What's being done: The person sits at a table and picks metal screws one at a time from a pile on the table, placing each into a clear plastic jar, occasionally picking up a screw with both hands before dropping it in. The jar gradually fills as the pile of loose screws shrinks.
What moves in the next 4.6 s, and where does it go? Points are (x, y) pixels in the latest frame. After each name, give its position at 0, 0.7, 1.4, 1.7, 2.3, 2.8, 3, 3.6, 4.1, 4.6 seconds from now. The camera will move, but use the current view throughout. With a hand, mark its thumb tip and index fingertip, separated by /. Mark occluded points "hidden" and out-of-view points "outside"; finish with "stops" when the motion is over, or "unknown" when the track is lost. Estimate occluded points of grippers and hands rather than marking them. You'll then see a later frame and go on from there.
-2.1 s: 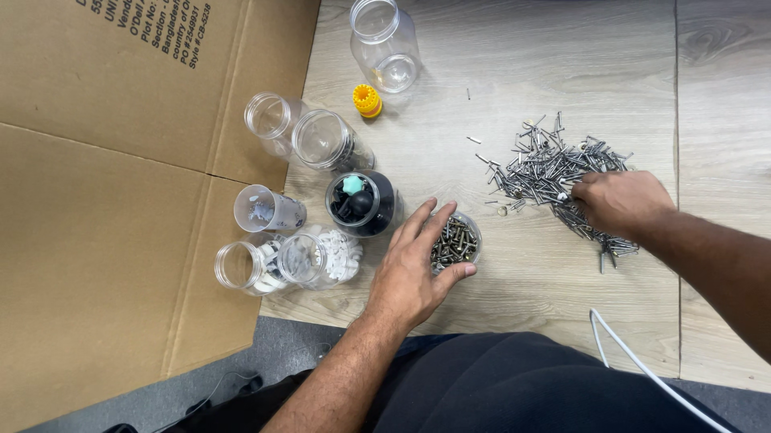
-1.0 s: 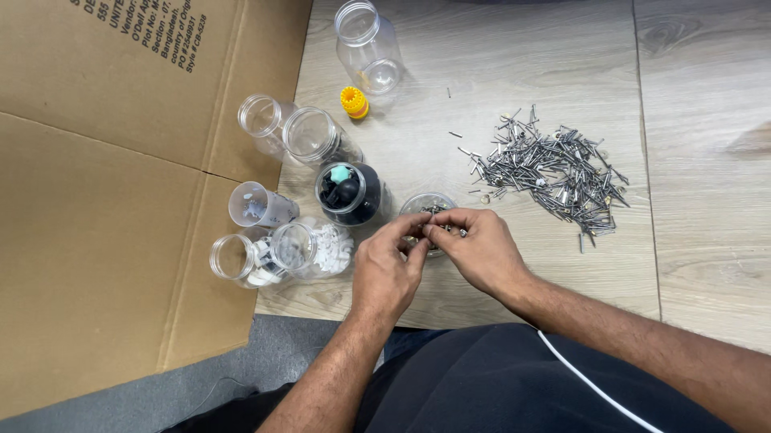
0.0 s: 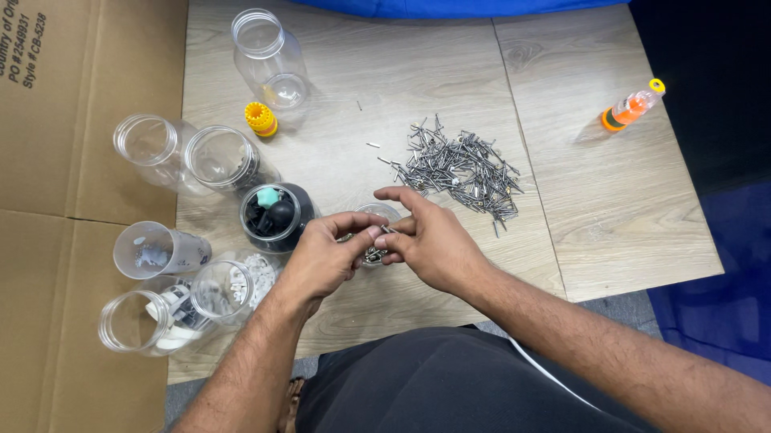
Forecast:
small bunch of metal screws: hidden hidden hidden hidden hidden (452, 199) (453, 199) (425, 178) (404, 174) (402, 178)
left hand: (376, 233)/(383, 227) (365, 231)/(355, 228) (370, 247)/(362, 231) (378, 244)/(368, 212) (409, 249)/(389, 207) (410, 251)/(390, 209) (410, 250)/(390, 209) (410, 248)/(391, 206) stops
right hand: (381, 237)/(378, 198) (396, 230)/(389, 229) (386, 244)/(380, 233) (388, 234)/(381, 221) (463, 209)/(460, 201) (452, 207)/(453, 201) (451, 208)/(456, 202) (425, 186)/(423, 178) (406, 175)/(409, 172) (403, 179)/(410, 178)

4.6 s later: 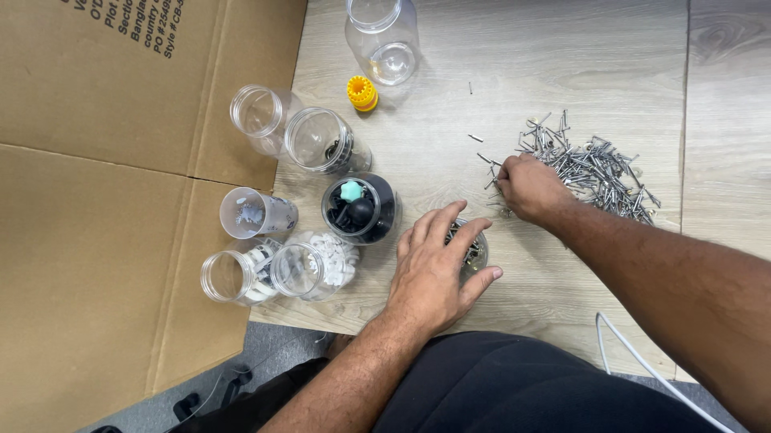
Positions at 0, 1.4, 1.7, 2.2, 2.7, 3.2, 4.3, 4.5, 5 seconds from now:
small bunch of metal screws: (499, 180) (468, 257) hidden hidden hidden hidden hidden hidden hidden
left hand: (498, 276)/(484, 225) (465, 278)/(460, 255) (464, 285)/(454, 264) (495, 290)/(478, 218) (488, 291)/(485, 227) stops
right hand: (500, 183)/(508, 181) (469, 269)/(470, 242) (512, 250)/(514, 232) (633, 240)/(659, 221) (581, 250)/(607, 213) (585, 187)/(598, 163) (599, 207)/(600, 202) (598, 205)/(593, 198) (617, 201)/(615, 195)

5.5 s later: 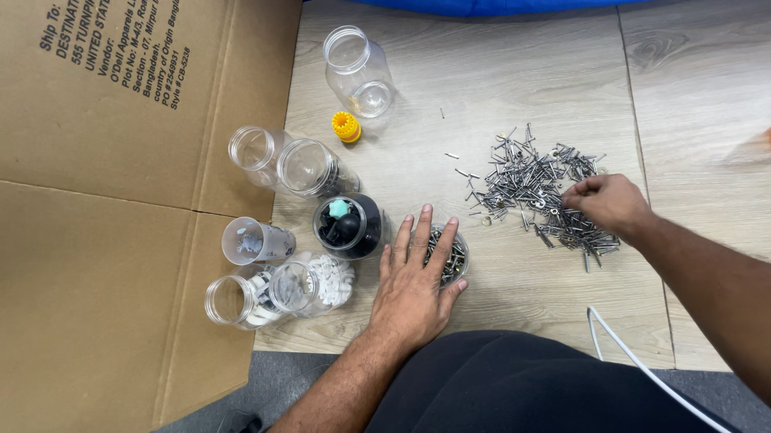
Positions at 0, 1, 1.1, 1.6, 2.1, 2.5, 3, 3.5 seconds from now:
metal screw: (566, 200) (520, 201) (483, 219) (443, 242) (419, 256) hidden hidden hidden
metal screw: hidden hidden hidden hidden hidden hidden (570, 198) (551, 204)
left hand: (463, 283)/(455, 224) (468, 260)/(451, 221) (459, 249)/(450, 217) (434, 265)/(421, 259) (414, 261)/(410, 234) (425, 263)/(419, 235) (426, 263)/(426, 240) (426, 258)/(423, 234)
right hand: (571, 201)/(568, 202) (520, 206)/(518, 208) (487, 226)/(487, 225) (454, 245)/(446, 241) (437, 259)/(419, 255) (527, 202)/(527, 193) (570, 207)/(573, 205) (557, 210)/(554, 201)

